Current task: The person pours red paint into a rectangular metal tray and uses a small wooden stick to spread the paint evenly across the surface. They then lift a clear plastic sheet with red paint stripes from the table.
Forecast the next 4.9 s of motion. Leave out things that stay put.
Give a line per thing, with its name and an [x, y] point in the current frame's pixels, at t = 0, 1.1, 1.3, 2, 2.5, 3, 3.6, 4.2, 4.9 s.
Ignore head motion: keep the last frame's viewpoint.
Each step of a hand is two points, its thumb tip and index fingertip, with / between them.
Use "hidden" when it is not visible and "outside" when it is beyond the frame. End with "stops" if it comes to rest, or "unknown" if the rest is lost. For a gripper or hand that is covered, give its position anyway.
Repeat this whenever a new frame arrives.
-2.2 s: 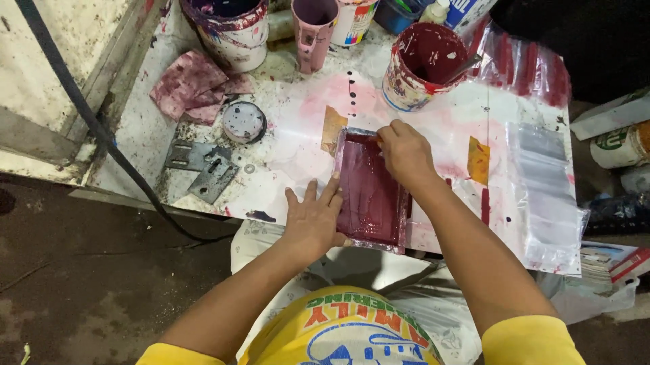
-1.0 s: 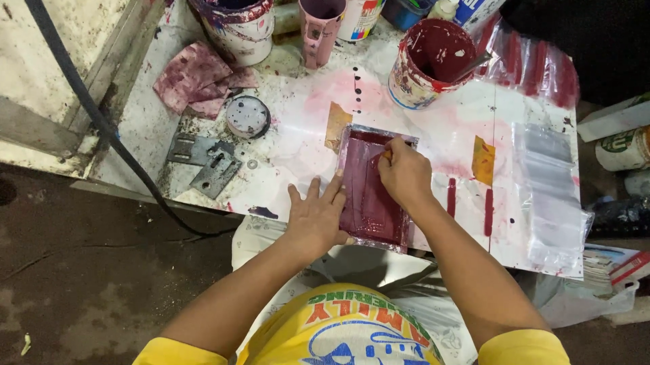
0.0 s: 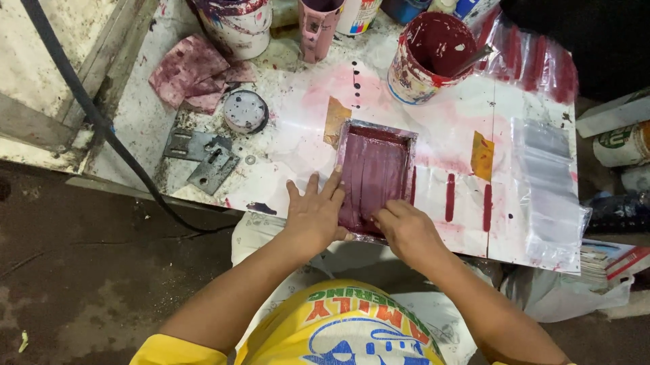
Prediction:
small paint-covered wooden squeegee: [373, 220] [385, 152] [386, 151] [382, 137] [371, 221] [396, 164] [384, 155] [383, 143] [370, 223]
right hand: [374, 220]/[382, 227] [387, 155]/[391, 143] [386, 155]/[391, 143] [385, 136]/[390, 138] [377, 219]/[383, 225] [403, 164]/[406, 155] [383, 156]/[389, 153] [387, 144]/[390, 134] [373, 221]/[380, 227]

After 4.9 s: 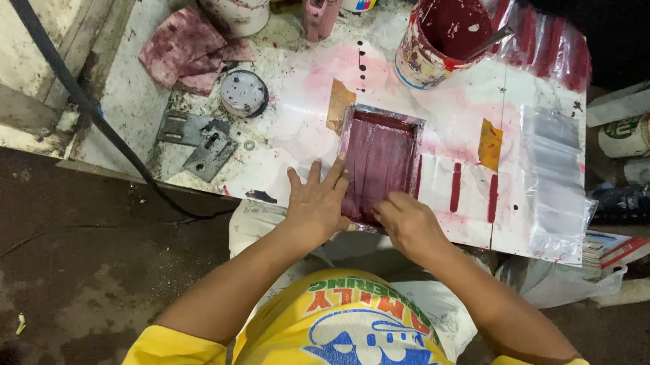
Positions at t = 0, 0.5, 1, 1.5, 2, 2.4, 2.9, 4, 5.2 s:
small paint-covered wooden squeegee: [373, 213] [370, 200] [387, 134] [387, 127] [386, 129] [387, 135] [374, 188] [388, 129] [391, 138]
right hand: [376, 211]/[383, 217] [375, 193]/[374, 191] [392, 132]/[395, 120] [390, 131]/[388, 121] [390, 126]/[392, 130] [396, 132]/[397, 131] [379, 188]/[384, 192] [393, 131]/[394, 122] [391, 142]/[396, 135]

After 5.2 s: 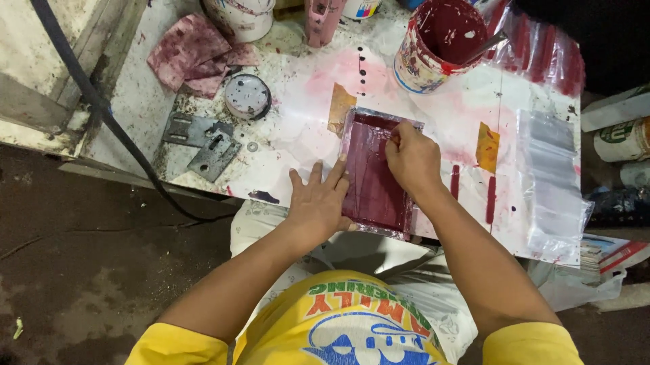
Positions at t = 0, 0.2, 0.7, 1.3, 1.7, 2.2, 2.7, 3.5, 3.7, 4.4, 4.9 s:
small paint-covered wooden squeegee: [391, 140] [392, 136] [386, 136] [390, 174] [380, 132] [377, 212] [387, 136] [388, 149] [383, 137] [388, 158] [381, 158]
right hand: [392, 144]/[396, 138] [392, 141]/[396, 130] [389, 135]/[391, 138] [393, 178]/[401, 176] [383, 132]/[383, 130] [377, 212]/[384, 215] [390, 137]/[392, 136] [390, 151]/[393, 145] [385, 140]/[388, 136] [390, 157]/[396, 152] [382, 161]/[386, 160]

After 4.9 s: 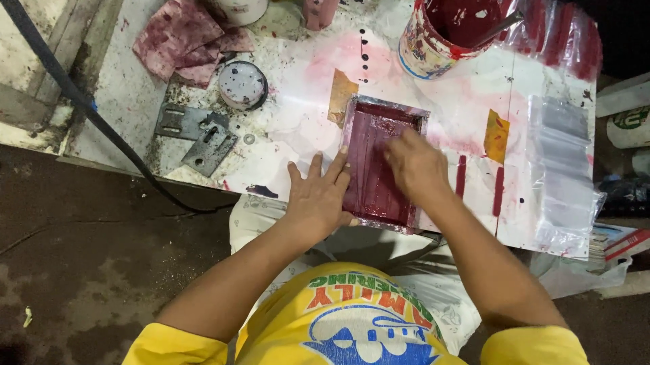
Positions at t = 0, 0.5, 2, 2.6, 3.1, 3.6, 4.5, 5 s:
small paint-covered wooden squeegee: [384, 149] [399, 157] [372, 117] [387, 169] [385, 126] [385, 194] [393, 139] [386, 127]
right hand: [384, 152]/[389, 151] [401, 150]/[402, 138] [373, 117]/[377, 117] [390, 170]/[395, 165] [386, 126]/[389, 126] [385, 193]/[391, 191] [393, 139]/[400, 131] [388, 127]/[392, 127]

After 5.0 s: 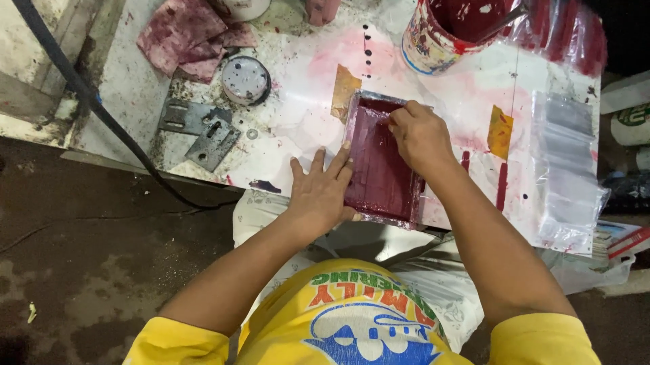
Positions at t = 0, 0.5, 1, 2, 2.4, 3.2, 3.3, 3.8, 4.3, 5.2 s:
small paint-covered wooden squeegee: [389, 122] [383, 204] [401, 125] [391, 129] [390, 191] [399, 135] [403, 125] [389, 133] [393, 176] [392, 123]
right hand: [391, 122]/[395, 122] [385, 205]/[390, 208] [404, 129]/[407, 118] [391, 132]/[395, 132] [389, 192]/[395, 188] [399, 137]/[406, 128] [405, 126]/[410, 113] [387, 133]/[396, 135] [393, 177]/[397, 172] [395, 127]/[397, 113]

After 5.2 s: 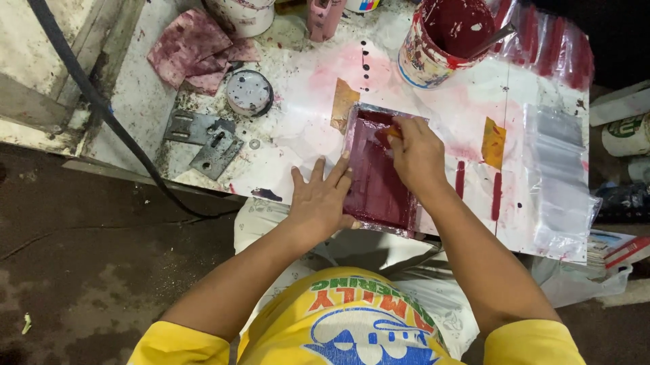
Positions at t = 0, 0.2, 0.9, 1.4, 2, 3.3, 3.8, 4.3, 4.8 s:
small paint-covered wooden squeegee: [390, 134] [376, 120] [367, 191] [399, 147] [397, 143] [364, 202] [389, 133] [386, 199] [387, 133]
left hand: [355, 223]/[349, 174] [355, 223]/[349, 174] [354, 222]/[349, 172] [353, 223]/[348, 175] [355, 224]/[349, 174] [355, 226]/[347, 157] [355, 225]/[349, 166] [353, 222]/[349, 172] [353, 223]/[349, 172]
right hand: [393, 137]/[394, 123] [381, 122]/[381, 117] [373, 190]/[377, 195] [403, 149]/[409, 147] [399, 146]/[407, 135] [369, 207]/[370, 203] [392, 135]/[392, 132] [386, 198]/[390, 204] [387, 135]/[388, 132]

